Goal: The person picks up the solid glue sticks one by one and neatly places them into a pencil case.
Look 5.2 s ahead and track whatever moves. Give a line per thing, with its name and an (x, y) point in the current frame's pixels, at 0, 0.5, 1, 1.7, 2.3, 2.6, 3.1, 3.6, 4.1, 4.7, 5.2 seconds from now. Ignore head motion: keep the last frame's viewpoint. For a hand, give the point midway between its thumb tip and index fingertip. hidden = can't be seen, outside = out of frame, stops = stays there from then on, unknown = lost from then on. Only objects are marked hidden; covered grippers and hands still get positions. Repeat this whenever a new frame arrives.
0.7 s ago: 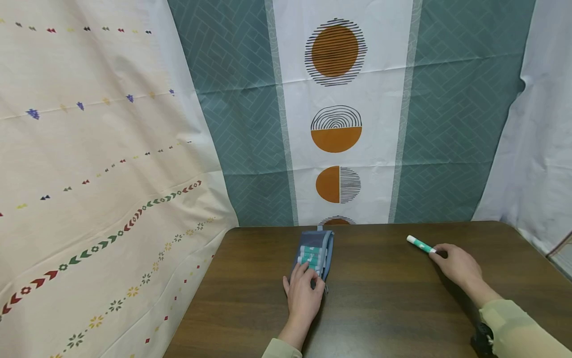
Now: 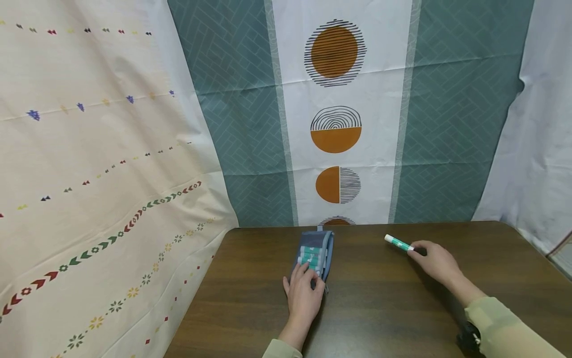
green and white glue stick: (399, 244) (378, 243) (360, 242) (342, 243) (332, 245) (327, 246) (322, 246) (321, 245) (318, 245) stops
right hand: (409, 251) (387, 250) (368, 249) (349, 249) (339, 250) (335, 249) (330, 248) stops

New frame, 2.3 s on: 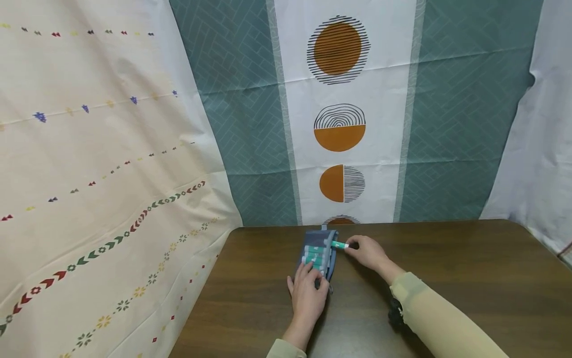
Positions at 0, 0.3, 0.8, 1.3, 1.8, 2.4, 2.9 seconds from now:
green and white glue stick: (336, 245) (331, 245) (326, 245) (325, 244) (322, 244) stops
right hand: (344, 249) (339, 249) (334, 247) stops

